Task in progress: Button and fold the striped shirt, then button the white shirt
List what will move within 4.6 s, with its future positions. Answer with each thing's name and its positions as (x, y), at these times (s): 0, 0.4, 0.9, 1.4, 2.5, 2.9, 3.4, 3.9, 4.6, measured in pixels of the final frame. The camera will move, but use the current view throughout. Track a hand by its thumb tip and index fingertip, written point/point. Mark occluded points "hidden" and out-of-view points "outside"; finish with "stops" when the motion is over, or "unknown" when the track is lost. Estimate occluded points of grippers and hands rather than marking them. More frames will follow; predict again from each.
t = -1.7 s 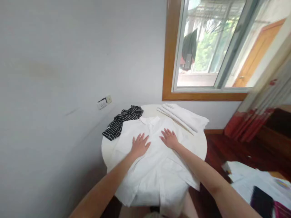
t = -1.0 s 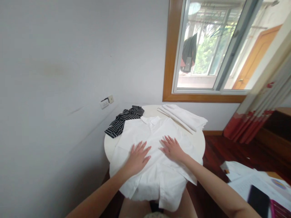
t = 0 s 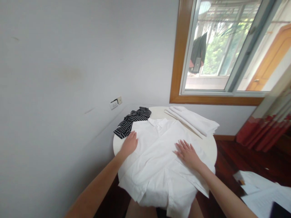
white shirt: (161, 160) (161, 159) (161, 156) (159, 152) (163, 151) (164, 159) (163, 160) (164, 162) (163, 160)
left hand: (137, 140)/(137, 134) (139, 140)/(137, 134) (134, 123)/(132, 124) (136, 122)/(133, 126) (132, 121)/(132, 120) (128, 140)/(128, 137) (134, 133)/(131, 129) (139, 134)/(138, 127) (143, 136)/(143, 130)
right hand: (176, 153)/(176, 144) (176, 154)/(176, 146) (182, 126)/(181, 125) unknown

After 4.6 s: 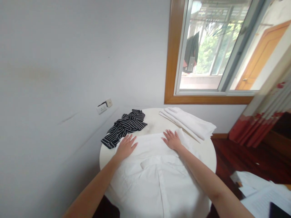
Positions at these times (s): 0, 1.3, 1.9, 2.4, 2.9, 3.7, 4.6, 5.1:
white shirt: (159, 171) (156, 156) (156, 156) (157, 156) (158, 164) (155, 140) stops
left hand: (137, 144)/(136, 137) (131, 124)/(132, 119) (151, 140)/(150, 133) (125, 199)/(133, 172) (103, 206)/(117, 195) (125, 130)/(123, 130) (143, 132)/(145, 127) (152, 139)/(153, 134)
right hand: (163, 139)/(164, 133) (172, 120)/(170, 117) (156, 138)/(157, 132) (198, 175)/(190, 160) (218, 187)/(205, 178) (187, 128)/(187, 129) (168, 132)/(167, 127) (153, 139)/(155, 133)

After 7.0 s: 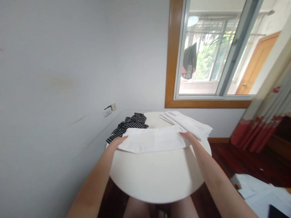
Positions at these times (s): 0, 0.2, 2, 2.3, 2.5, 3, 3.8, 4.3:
white shirt: (154, 140) (152, 140) (184, 125) (184, 125) (184, 124) (187, 125) stops
black shirt with white stripes: (128, 125) (128, 125) (128, 125) (128, 125) (128, 125) (128, 125) (128, 127) (132, 130)
left hand: (128, 137)/(126, 141) (129, 139)/(126, 140) (170, 106)/(170, 102) (169, 114)/(167, 111) (169, 115)/(164, 113) (157, 125)/(156, 120) (128, 120)/(126, 121) (149, 118)/(148, 121)
right hand: (180, 133)/(183, 135) (180, 133)/(181, 132) (202, 128)/(204, 127) (201, 128)/(202, 126) (202, 123)/(203, 120) (205, 130)/(211, 126) (162, 136)/(159, 136) (159, 126)/(158, 118)

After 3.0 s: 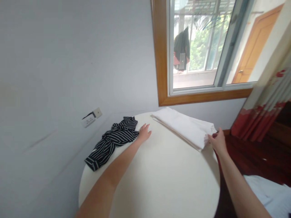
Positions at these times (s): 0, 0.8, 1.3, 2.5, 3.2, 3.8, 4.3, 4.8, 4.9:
black shirt with white stripes: (114, 138) (113, 139) (98, 162) hidden hidden (100, 214) (98, 186) (55, 112) hidden
left hand: (150, 131)/(148, 124) (111, 131)/(110, 132) (126, 139)/(126, 140) (104, 131)/(116, 119) (25, 156)/(47, 157) (66, 155)/(73, 139) (80, 108)/(75, 94) unknown
right hand: (208, 134)/(215, 127) (154, 151)/(150, 150) (144, 146)/(142, 134) unknown

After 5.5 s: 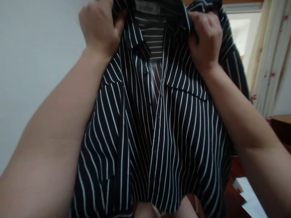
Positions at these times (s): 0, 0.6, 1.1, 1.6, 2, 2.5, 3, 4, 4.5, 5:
black shirt with white stripes: (155, 115) (158, 159) (157, 173) (158, 175) stops
left hand: (126, 15)/outside (145, 105)/(140, 107) (144, 134)/(141, 135) (143, 135)/(140, 137) stops
right hand: (191, 35)/(184, 15) (172, 110)/(168, 105) (163, 138)/(163, 133) stops

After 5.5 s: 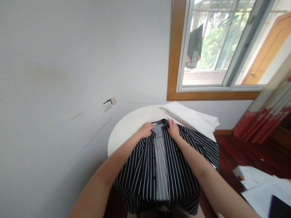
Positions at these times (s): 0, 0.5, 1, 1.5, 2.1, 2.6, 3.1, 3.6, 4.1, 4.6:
left hand: (150, 131)/(156, 129) (154, 127)/(154, 127) (155, 123)/(154, 123) (153, 125)/(153, 122) (150, 131)/(149, 127) (152, 129)/(149, 126) (151, 130)/(149, 126) (153, 130)/(154, 126) stops
right hand: (169, 127)/(168, 119) (167, 124)/(164, 122) (161, 124)/(160, 123) (163, 125)/(163, 126) (163, 131)/(162, 129) (161, 132)/(164, 130) (160, 130)/(159, 131) (158, 135)/(157, 134) (156, 133)/(158, 135) (163, 128)/(160, 125)

